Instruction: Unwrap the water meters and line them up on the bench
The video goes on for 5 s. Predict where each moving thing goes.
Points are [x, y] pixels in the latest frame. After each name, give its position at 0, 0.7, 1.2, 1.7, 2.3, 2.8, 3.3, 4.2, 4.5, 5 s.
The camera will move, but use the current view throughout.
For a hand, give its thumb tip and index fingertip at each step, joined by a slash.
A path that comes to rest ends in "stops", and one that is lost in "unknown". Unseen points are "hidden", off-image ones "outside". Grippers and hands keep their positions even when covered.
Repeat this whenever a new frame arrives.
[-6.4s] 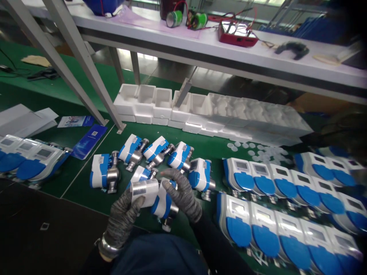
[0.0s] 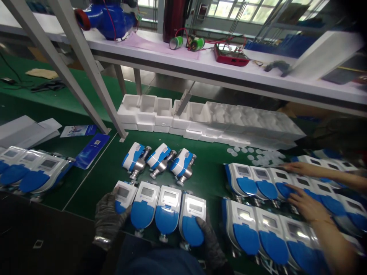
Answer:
blue and white water meter: [123, 197] [125, 205] [125, 205] [125, 205] [125, 205] [125, 205] [82, 194] [55, 185] [41, 184] [45, 183]
blue and white water meter: [144, 205] [150, 205] [150, 205] [150, 205] [150, 205] [150, 205] [104, 196] [83, 188] stops
blue and white water meter: [168, 209] [168, 205] [168, 205] [168, 205] [168, 205] [168, 205] [121, 200] [105, 194] stops
blue and white water meter: [193, 218] hidden hidden hidden hidden [194, 214] [146, 209] [118, 203] [107, 203] [111, 201]
blue and white water meter: [135, 158] [136, 158] [117, 148] [113, 147] stops
blue and white water meter: [161, 159] [161, 155] [141, 153] [129, 152] stops
blue and white water meter: [182, 164] [182, 164] [182, 164] [179, 162] [149, 153] stops
left hand: [127, 202]/[114, 188] [134, 151]/[131, 151] [121, 152]/[113, 145] [122, 151]/[111, 143] [122, 151]/[110, 143] [114, 192]/[111, 183] [75, 188]/[74, 184] [27, 197]/[39, 201] [21, 193]/[45, 183] [35, 232]/[57, 218]
right hand: [199, 215]/[205, 199] [150, 149]/[168, 146] [143, 147]/[150, 142] [177, 153]/[195, 151] [152, 145]/[153, 144] [197, 215]/[200, 200] [144, 208]/[156, 197] [110, 213]/[137, 206] [103, 217]/[123, 207] [71, 220]/[76, 218]

